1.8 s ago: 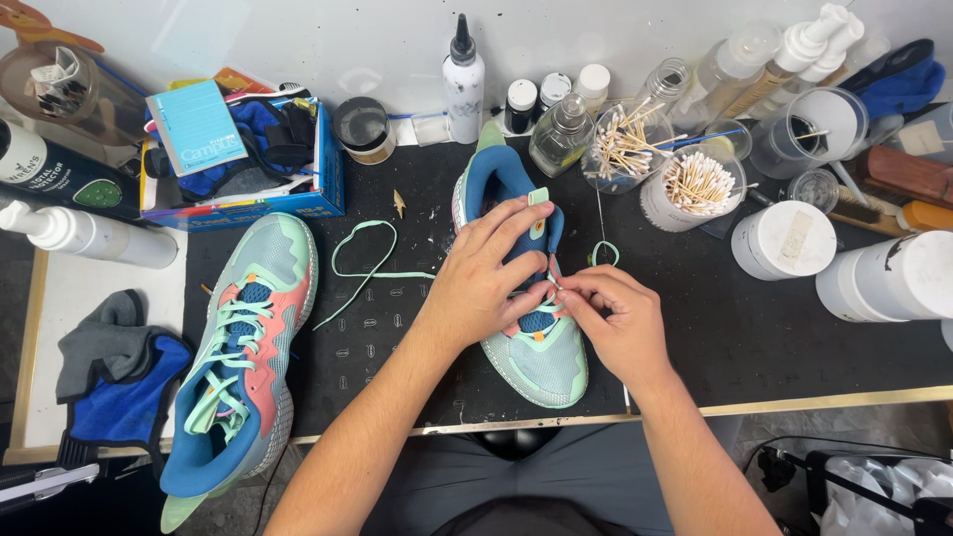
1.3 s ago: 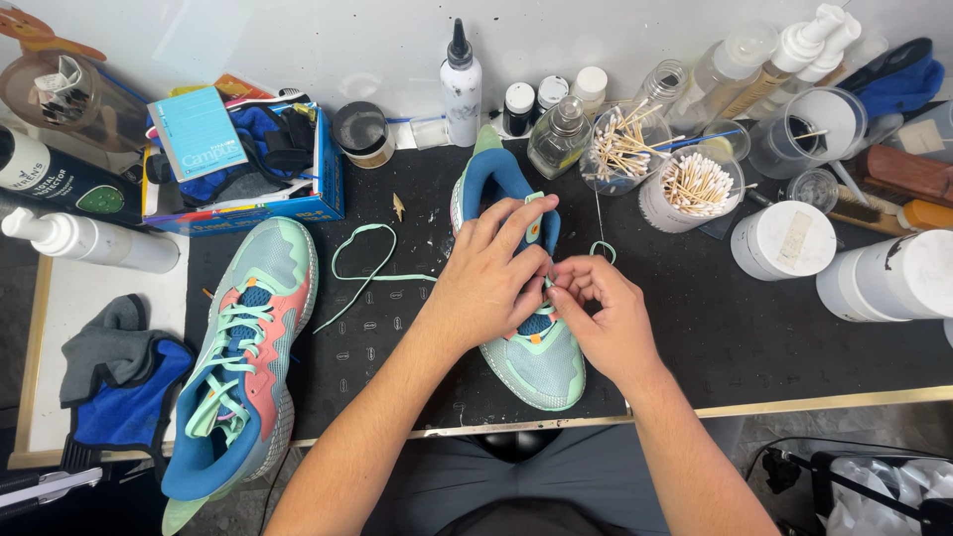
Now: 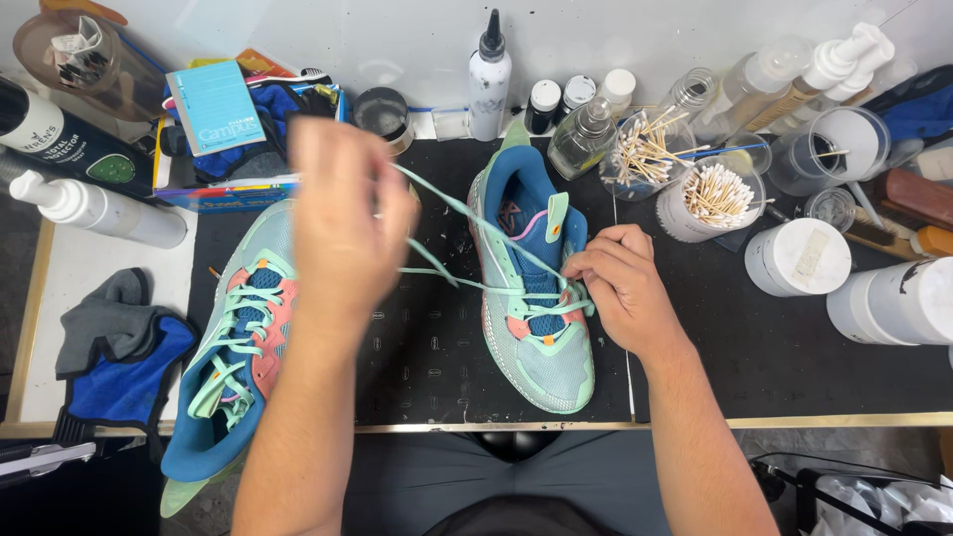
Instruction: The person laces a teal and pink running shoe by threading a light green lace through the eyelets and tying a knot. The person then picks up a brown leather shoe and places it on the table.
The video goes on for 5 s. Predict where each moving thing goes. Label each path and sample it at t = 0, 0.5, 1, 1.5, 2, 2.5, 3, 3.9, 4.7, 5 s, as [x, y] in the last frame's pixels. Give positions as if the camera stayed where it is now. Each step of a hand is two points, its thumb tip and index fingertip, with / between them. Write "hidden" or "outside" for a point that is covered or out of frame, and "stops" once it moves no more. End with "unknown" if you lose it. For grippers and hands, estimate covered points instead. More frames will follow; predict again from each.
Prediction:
light green shoelace: [499, 246] [493, 262] [546, 270] [547, 261] [547, 281] [539, 298] [527, 243] [514, 247] [540, 314] [556, 318]
left hand: [383, 170]/[377, 169] [351, 166]/[330, 133] [520, 231]/[515, 220] [509, 189]/[499, 182] [558, 232]/[531, 192] [536, 223]/[543, 219] [494, 205]/[508, 191] [286, 250]/[298, 231] [471, 345]/[481, 330] [507, 348]/[508, 311]
right hand: [584, 275]/[570, 273] [587, 291]/[571, 275] [583, 302]/[563, 276] [571, 292]/[569, 278] [568, 280]/[577, 235] [548, 300]/[577, 233] [560, 265]/[581, 257] [676, 265]/[685, 236] [611, 297]/[610, 285] [646, 296]/[649, 284]

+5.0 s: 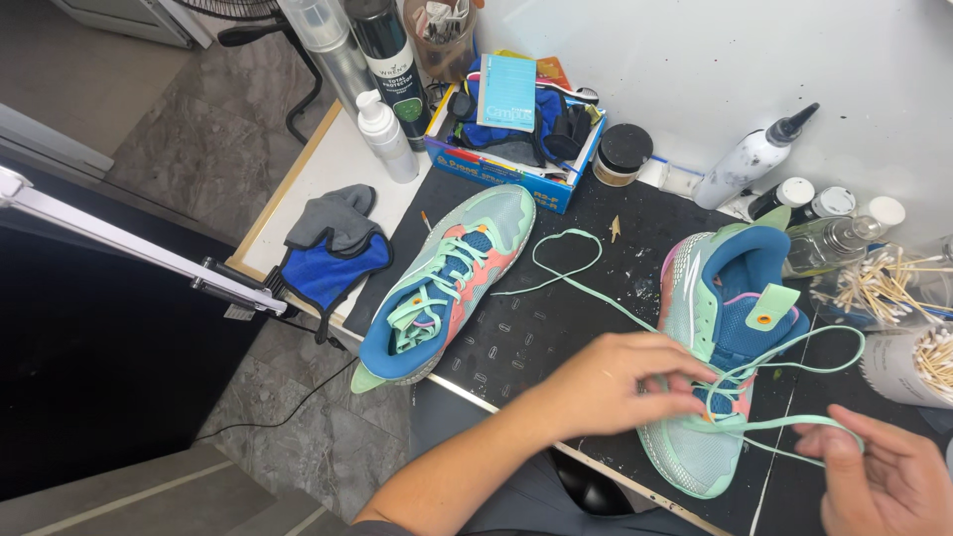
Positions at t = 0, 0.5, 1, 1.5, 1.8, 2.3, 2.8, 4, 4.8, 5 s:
teal and pink running shoe: [712, 351] [712, 351] [712, 351] [712, 351] [716, 361] [712, 364] [711, 362] [719, 362] [762, 368] [762, 368]
light green shoelace: [737, 409] [739, 393] [763, 382] [748, 386] [752, 385] [755, 377] [749, 377] [752, 375] [691, 404] [693, 364]
left hand: [697, 413]/[712, 380] [674, 380]/[682, 395] [729, 414]/[748, 392] [732, 427]/[719, 402] [756, 351]/[757, 274] [760, 337]/[737, 305] [757, 334]/[741, 308] [778, 302]/[743, 314] [740, 378]/[707, 351] [664, 370]/[657, 367]
right hand: [840, 437]/[847, 426] [838, 450]/[859, 432] [786, 460]/[820, 429] [735, 422]/[742, 406] [779, 402]/[788, 385] [767, 386]/[774, 373] [766, 387]/[768, 378] [752, 375]/[767, 366] [562, 524]/[559, 498] [592, 521]/[595, 499]

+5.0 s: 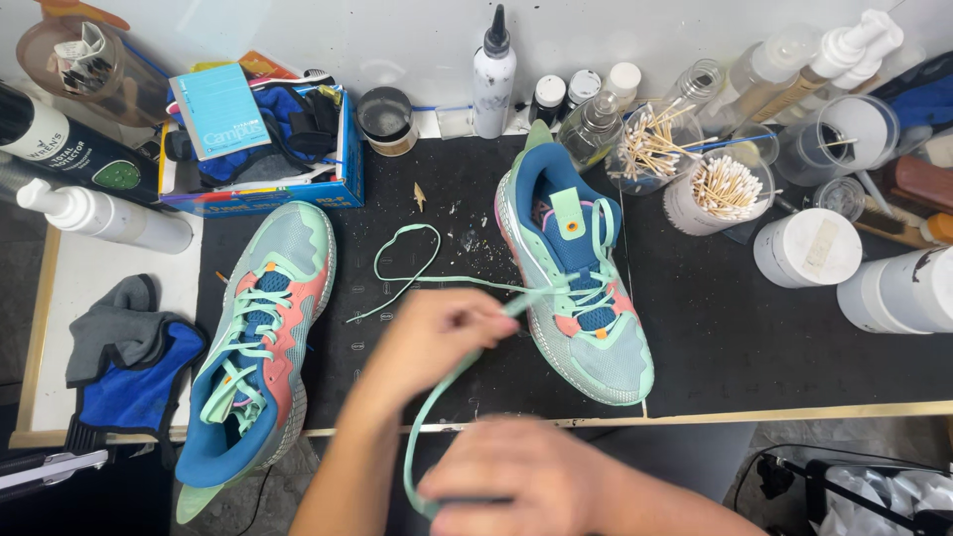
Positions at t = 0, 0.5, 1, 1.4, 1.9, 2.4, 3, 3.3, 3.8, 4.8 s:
teal and pink running shoe: [570, 274] [561, 274] [557, 280] [554, 281] [557, 284] [544, 277] stops
light green shoelace: [514, 302] [466, 268] [552, 286] [540, 279] [511, 269] [445, 270] [463, 300] [471, 298] [524, 289] [464, 283]
left hand: [497, 318]/[494, 316] [237, 232]/[195, 225] [538, 286]/[521, 276] [517, 278]/[509, 260] [424, 237]/[410, 243] [211, 151]/[179, 184] [390, 382]/[402, 323] [441, 324]/[436, 307] [510, 296]/[504, 283] [358, 268]/[356, 243]
right hand: [465, 511]/[452, 494] [581, 301]/[610, 251] [582, 290]/[585, 274] [578, 295]/[576, 282] [585, 292]/[589, 284] [557, 249]/[568, 213] [579, 232]/[582, 216] [592, 258]/[599, 247] [572, 321]/[576, 304] [596, 307]/[601, 291]

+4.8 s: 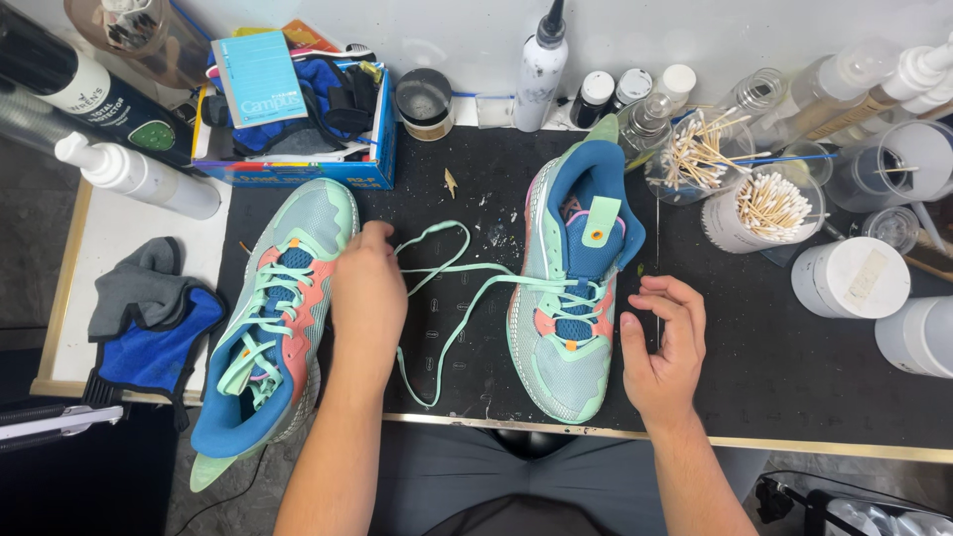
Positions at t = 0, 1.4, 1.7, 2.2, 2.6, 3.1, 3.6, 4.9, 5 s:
teal and pink running shoe: [575, 280] [572, 283] [572, 282] [572, 283] [579, 286] [589, 281] [583, 287] [592, 288] [592, 288]
light green shoelace: [491, 280] [554, 294] [554, 293] [632, 281] [619, 288] [598, 299] [603, 291] [615, 278] [614, 278]
left hand: [385, 255]/[385, 230] [546, 275]/[537, 263] [556, 283]/[561, 258] [562, 271]/[570, 264] [562, 272]/[575, 270] [546, 319]/[544, 308] [619, 242]/[606, 210] [665, 234]/[631, 228] [664, 235]/[631, 229]
right hand: [627, 317]/[635, 302] [570, 283]/[573, 263] [567, 282]/[571, 269] outside unknown

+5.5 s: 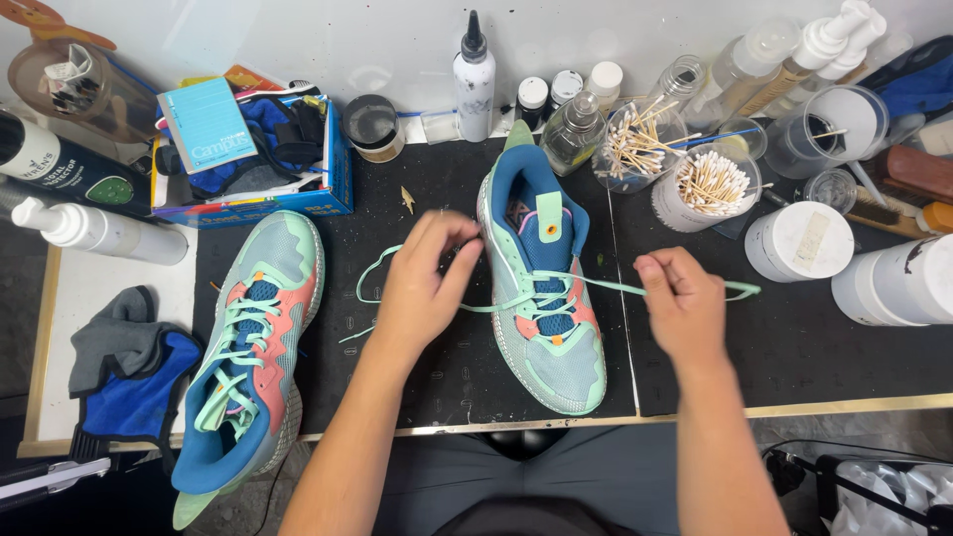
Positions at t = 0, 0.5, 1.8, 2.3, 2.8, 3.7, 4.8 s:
light green shoelace: [573, 280] [459, 350] [510, 307] [508, 297] [457, 301] [539, 291] [547, 302]
left hand: [477, 247]/[473, 232] [496, 392]/[507, 383] [309, 315]/[319, 318] [254, 323]/[261, 309] [364, 280]/[338, 239] [535, 300]/[534, 287] [537, 304]/[590, 173]
right hand: [645, 262]/[644, 267] [481, 345]/[467, 327] [654, 279]/[642, 277] [666, 276]/[654, 272] [508, 394]/[490, 374] [573, 299]/[573, 284] [569, 297]/[574, 285]

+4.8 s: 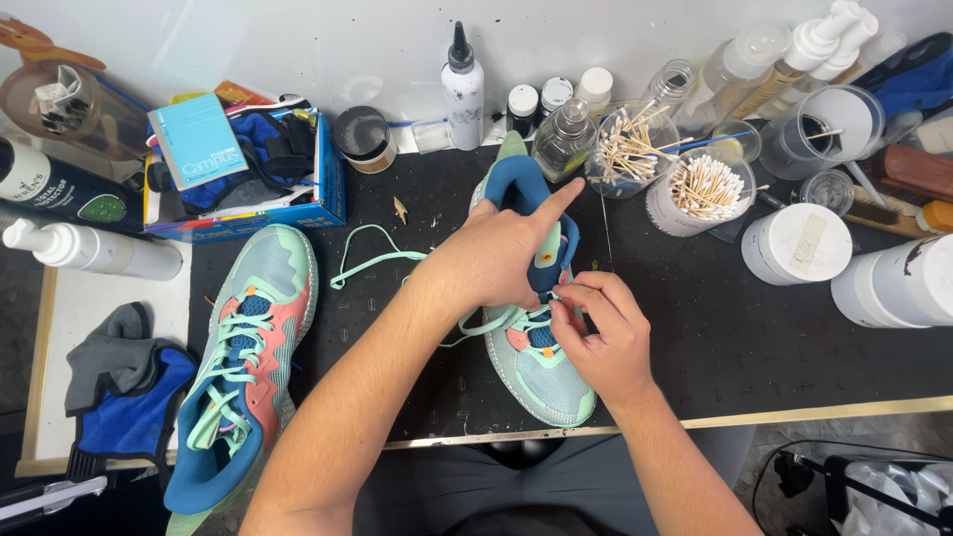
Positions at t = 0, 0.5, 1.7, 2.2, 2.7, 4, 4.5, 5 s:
light green shoelace: [533, 310] [526, 311] hidden [548, 305] [544, 306] [544, 303] [548, 303] [552, 291]
left hand: [524, 312]/[572, 178] [530, 309]/[560, 205] [556, 276]/[569, 214] [541, 296]/[569, 208] [539, 299]/[571, 208] [539, 296]/[566, 206] [526, 302]/[556, 188] [529, 299]/[558, 193]

